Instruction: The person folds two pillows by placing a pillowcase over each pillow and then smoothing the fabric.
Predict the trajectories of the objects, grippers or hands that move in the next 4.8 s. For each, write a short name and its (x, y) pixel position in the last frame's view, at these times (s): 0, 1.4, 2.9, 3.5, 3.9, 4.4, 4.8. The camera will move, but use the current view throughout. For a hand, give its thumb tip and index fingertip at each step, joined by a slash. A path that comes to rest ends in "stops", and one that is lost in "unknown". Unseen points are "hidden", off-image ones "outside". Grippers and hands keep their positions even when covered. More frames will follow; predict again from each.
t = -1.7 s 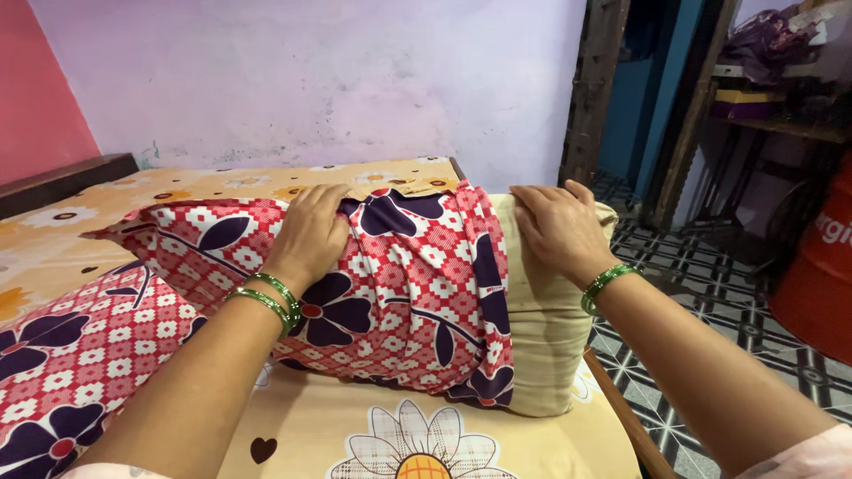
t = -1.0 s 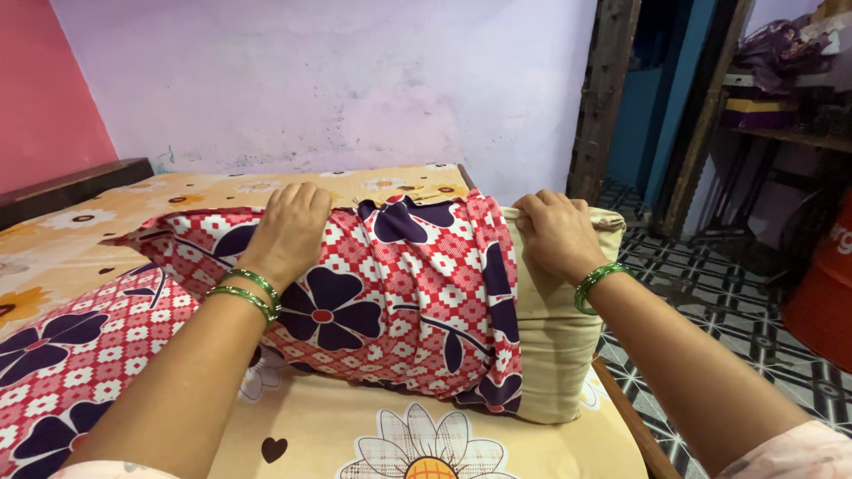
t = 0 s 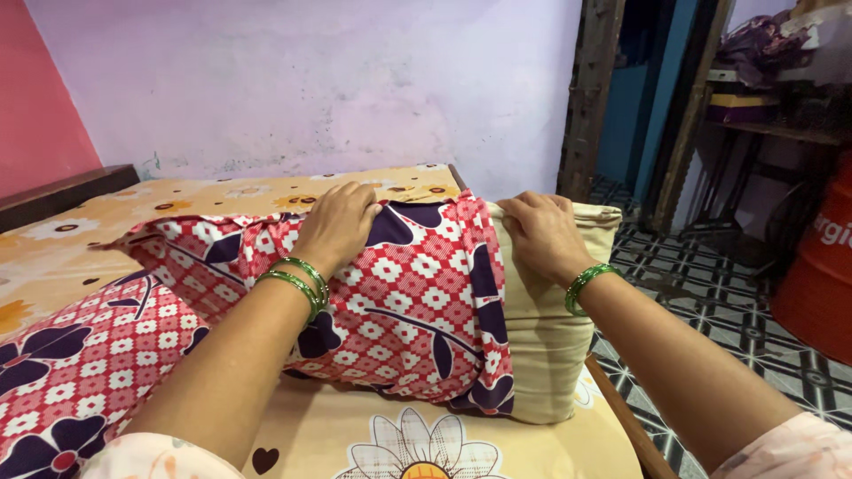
beige pillow: (546, 322) (534, 309) (537, 299) (544, 295) (536, 296) (523, 302) (525, 301)
red floral pillowcase: (366, 303) (393, 296) (388, 321) (394, 322) (389, 324) stops
left hand: (378, 205)/(368, 206) (380, 361)/(377, 308) (442, 314)/(403, 307) (431, 321)/(422, 327) (428, 321)/(418, 330) (370, 313)/(366, 312) (422, 285)/(393, 275)
right hand: (507, 218)/(501, 206) (521, 336)/(547, 303) (529, 330)/(527, 310) (532, 329)/(531, 307) stops

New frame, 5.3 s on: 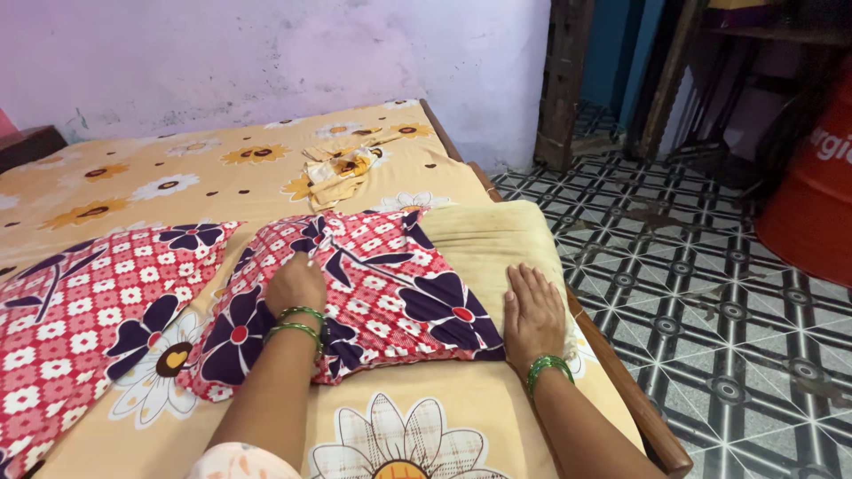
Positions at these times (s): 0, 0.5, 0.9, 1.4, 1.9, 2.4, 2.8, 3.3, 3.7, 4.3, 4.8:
red floral pillowcase: (349, 295) (341, 302) (335, 297) (333, 298) (329, 299) (338, 298) (331, 296) (324, 297) (333, 293) (334, 293) (322, 298)
left hand: (317, 262)/(307, 267) (363, 313)/(337, 317) (317, 303)/(305, 317) (330, 311)/(300, 307) (376, 363)/(375, 359) (342, 352)/(341, 345) (330, 372)/(327, 360) (297, 371)/(298, 357) (271, 358)/(275, 387) (231, 352)/(232, 369) (262, 379)/(240, 337)
right hand: (511, 293)/(511, 268) (512, 291)/(514, 267) (510, 290)/(512, 267) (501, 295)/(508, 264) (479, 357)/(468, 289) (508, 334)/(495, 275) (507, 335)/(495, 276) (517, 321)/(500, 277) (512, 330)/(504, 277) (515, 326)/(502, 276) (479, 331)/(463, 282)

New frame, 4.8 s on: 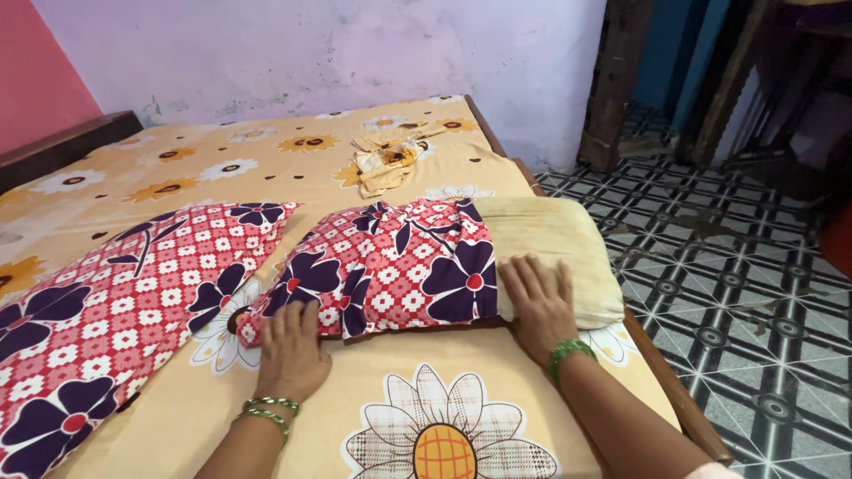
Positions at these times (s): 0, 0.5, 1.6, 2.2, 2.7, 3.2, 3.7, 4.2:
beige pillow: (546, 246) (583, 230) (623, 258) (626, 263) (628, 266) (618, 260) (622, 258) (609, 268)
red floral pillowcase: (377, 271) (394, 209) (399, 235) (398, 233) (396, 234) (393, 238) (389, 238) (383, 275)
left hand: (322, 338)/(306, 299) (284, 203)/(282, 180) (295, 143)/(291, 145) (232, 150)/(229, 140) (375, 130)/(360, 136) (333, 140)/(314, 154) (355, 208)/(301, 181) (335, 147)/(295, 122)
right hand: (520, 311)/(509, 263) (557, 147)/(542, 129) (564, 148)/(567, 128) (566, 147)/(569, 129) (569, 153)/(565, 125) (561, 157)/(567, 141) (561, 162)/(573, 139) (540, 124)/(539, 103)

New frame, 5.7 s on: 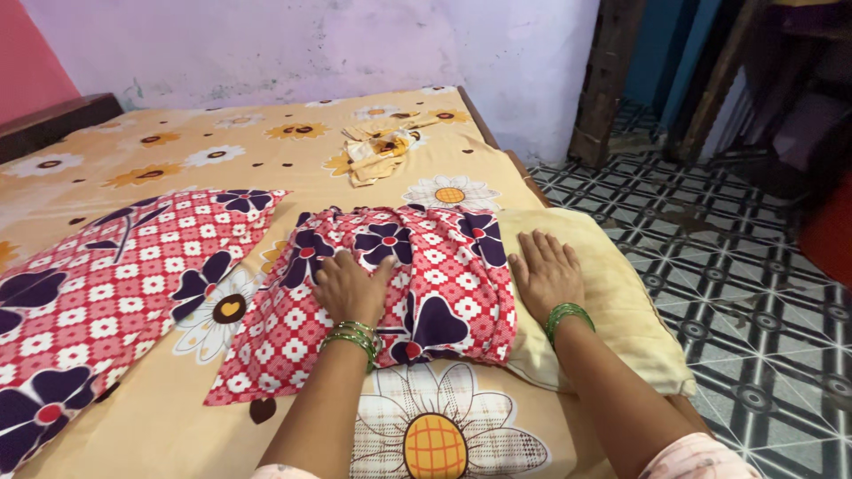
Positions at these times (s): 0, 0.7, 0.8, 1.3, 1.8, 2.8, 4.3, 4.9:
left hand: (388, 263)/(349, 261) (294, 274)/(287, 268) (307, 264)/(300, 254) (417, 251)/(404, 254) (417, 249)/(398, 258) (404, 228)/(386, 220) (363, 216)/(360, 215) (429, 328)/(396, 298)

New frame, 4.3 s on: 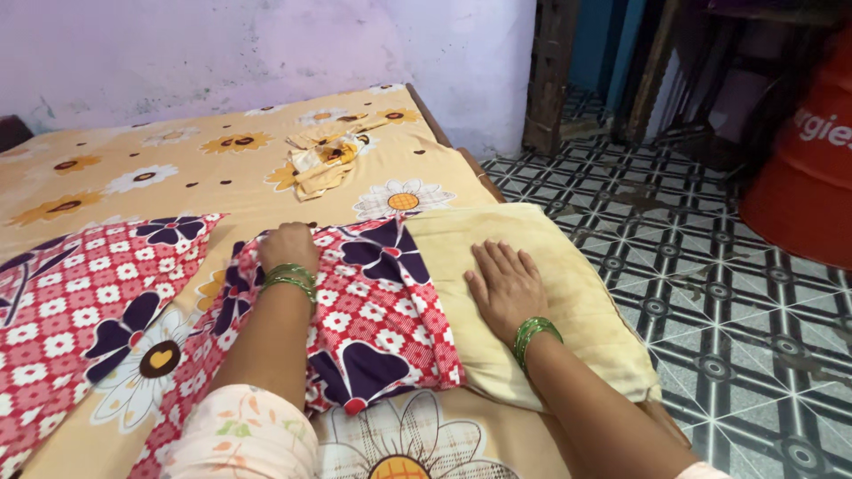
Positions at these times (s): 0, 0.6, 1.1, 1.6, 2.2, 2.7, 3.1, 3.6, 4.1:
beige pillow: (549, 295) (547, 302) (548, 302) (542, 298) (528, 291) (581, 255) (557, 292) (563, 278) (546, 281)
red floral pillowcase: (333, 319) (313, 329) (315, 327) (296, 330) (297, 317) (261, 282) (257, 295) (266, 291) (251, 291)
left hand: (303, 243)/(300, 241) (378, 368)/(339, 338) (328, 363)/(319, 389) (261, 381)/(249, 396) (268, 372)/(257, 331) (174, 231)/(145, 179) (192, 210)/(179, 201) (176, 177)/(142, 192) outside
right hand: (470, 275)/(479, 247) (462, 291)/(481, 257) (460, 296)/(479, 259) (460, 298)/(478, 260) (460, 323)/(438, 278) (477, 153)/(455, 109) (423, 173)/(425, 139) (429, 170)/(440, 145) (430, 167)/(448, 152)

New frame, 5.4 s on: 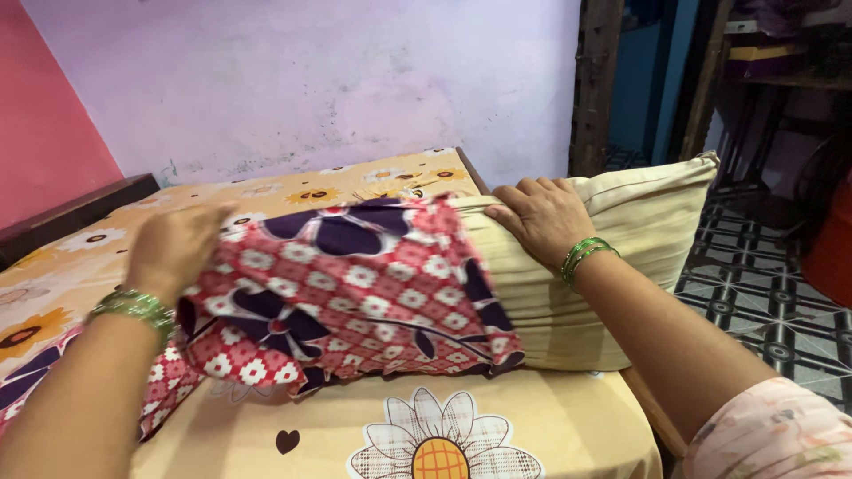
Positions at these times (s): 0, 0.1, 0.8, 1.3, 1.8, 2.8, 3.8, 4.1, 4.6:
beige pillow: (566, 286) (557, 281) (558, 288) (557, 286) (570, 289) (584, 304) (591, 281) (578, 286) (576, 290)
red floral pillowcase: (346, 295) (337, 300) (350, 304) (352, 304) (363, 303) (389, 341) (352, 298) (354, 292) (360, 300)
left hand: (232, 210)/(223, 232) (212, 220)/(203, 240) (361, 220)/(335, 206) (372, 202)/(356, 205) (356, 274)/(293, 251) (437, 393)/(413, 328) (368, 227)/(340, 213) (305, 216)/(268, 226) (233, 221)/(217, 237)
right hand: (489, 210)/(498, 198) (487, 211)/(497, 199) (493, 213)/(503, 201) (492, 215)/(502, 203) (496, 244)/(548, 220) (516, 337)/(522, 301) (525, 200)/(526, 175) (525, 187)/(520, 175) (526, 183)/(532, 190)

